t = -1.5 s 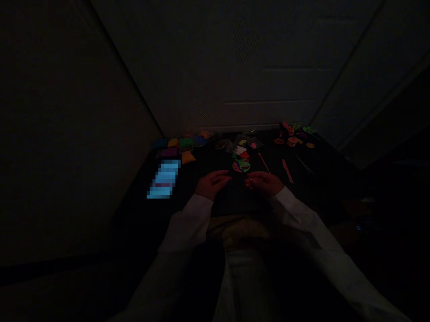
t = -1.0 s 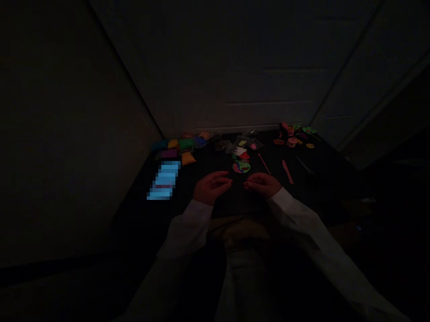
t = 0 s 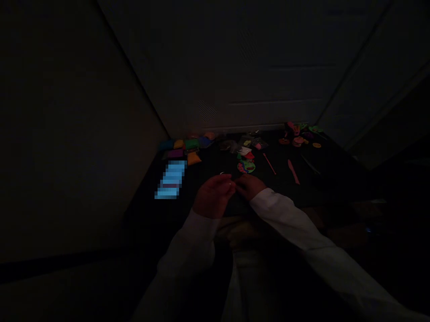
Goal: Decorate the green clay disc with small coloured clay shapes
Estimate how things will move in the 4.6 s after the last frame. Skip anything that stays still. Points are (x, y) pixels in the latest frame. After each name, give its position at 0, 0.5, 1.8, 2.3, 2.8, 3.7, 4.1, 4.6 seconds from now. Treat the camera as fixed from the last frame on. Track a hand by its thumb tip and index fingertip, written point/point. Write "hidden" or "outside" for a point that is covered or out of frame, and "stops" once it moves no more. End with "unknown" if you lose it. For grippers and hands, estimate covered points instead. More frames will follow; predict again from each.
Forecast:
left hand: (230, 184)/(227, 177) (231, 187)/(227, 172) (251, 186)/(251, 177) (225, 179)/(225, 175) stops
right hand: (232, 185)/(233, 184) (245, 178)/(244, 176) (262, 177)/(260, 173) (254, 194)/(247, 185) (253, 195)/(247, 187) (253, 194)/(248, 186) stops

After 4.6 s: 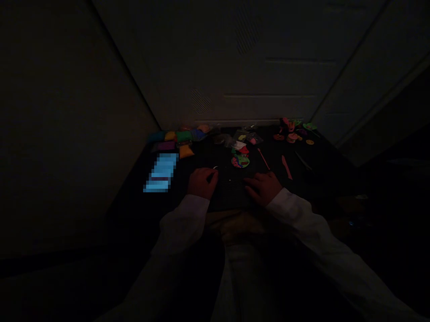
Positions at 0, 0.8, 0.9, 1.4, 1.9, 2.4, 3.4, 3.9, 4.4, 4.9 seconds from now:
thin pink sculpting tool: (264, 158) (264, 158) (264, 158) (264, 158) (264, 158) (264, 158) (270, 146) (265, 156) (268, 154) (268, 154)
left hand: (219, 173)/(216, 172) (218, 175)/(218, 173) (218, 175)/(217, 173) (219, 178)/(221, 170) (224, 176)/(224, 171) (220, 179)/(223, 173) (223, 169)/(227, 161) stops
right hand: (247, 188)/(243, 179) (245, 181)/(243, 179) (245, 180)/(244, 180) (252, 166)/(250, 167) (249, 161)/(247, 161) (250, 161)/(247, 161) (269, 146)/(266, 145) (258, 150)/(255, 153) stops

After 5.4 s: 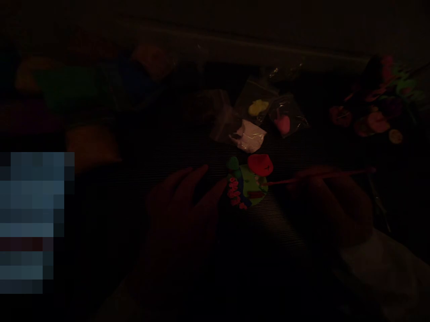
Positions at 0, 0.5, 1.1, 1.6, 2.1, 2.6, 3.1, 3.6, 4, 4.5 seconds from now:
thin pink sculpting tool: (318, 176) (318, 177) (342, 173) (368, 164) (340, 180) (331, 184) (329, 185) (329, 186) (329, 188) (336, 181)
right hand: (311, 180)/(300, 176) (311, 181)/(299, 177) (347, 170)/(328, 172) (365, 172)/(350, 160) (292, 191)/(290, 182) (284, 193)/(280, 185) (282, 194)/(276, 187) (281, 193)/(274, 188) (280, 194)/(275, 189) (292, 193)/(287, 185)

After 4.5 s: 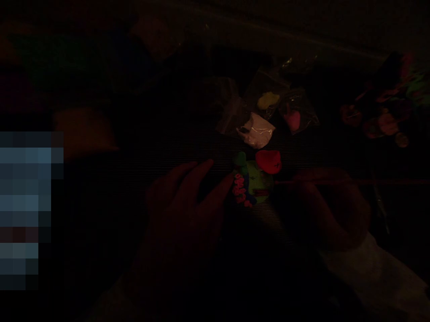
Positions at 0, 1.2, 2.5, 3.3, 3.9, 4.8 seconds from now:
thin pink sculpting tool: (346, 182) (337, 186) (339, 189) (363, 183) (338, 185) (331, 184)
right hand: (300, 193)/(296, 184) (287, 191)/(282, 186) (290, 194)/(285, 189) (319, 187)/(319, 183) (302, 188)/(296, 182) (295, 189)/(290, 180)

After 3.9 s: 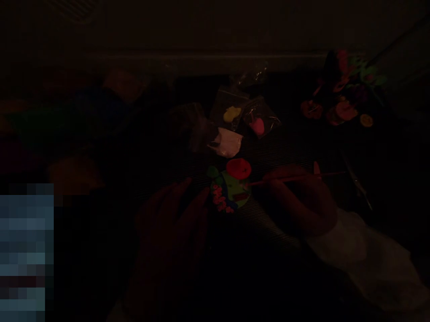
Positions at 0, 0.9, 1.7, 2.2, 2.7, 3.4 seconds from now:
right hand: (272, 187)/(265, 183) (267, 189)/(260, 182) (266, 190)/(259, 184) (265, 190)/(256, 185) (266, 187)/(257, 183) (265, 188)/(254, 181)

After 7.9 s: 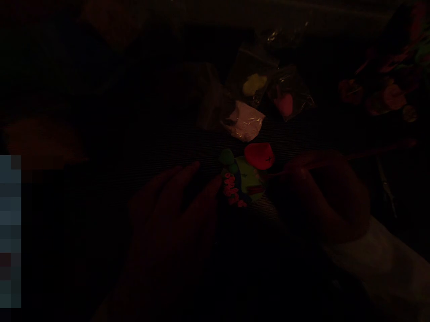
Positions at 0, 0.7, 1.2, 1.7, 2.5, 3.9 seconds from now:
thin pink sculpting tool: (339, 160) (338, 163) (339, 162) (339, 162) hidden (324, 198)

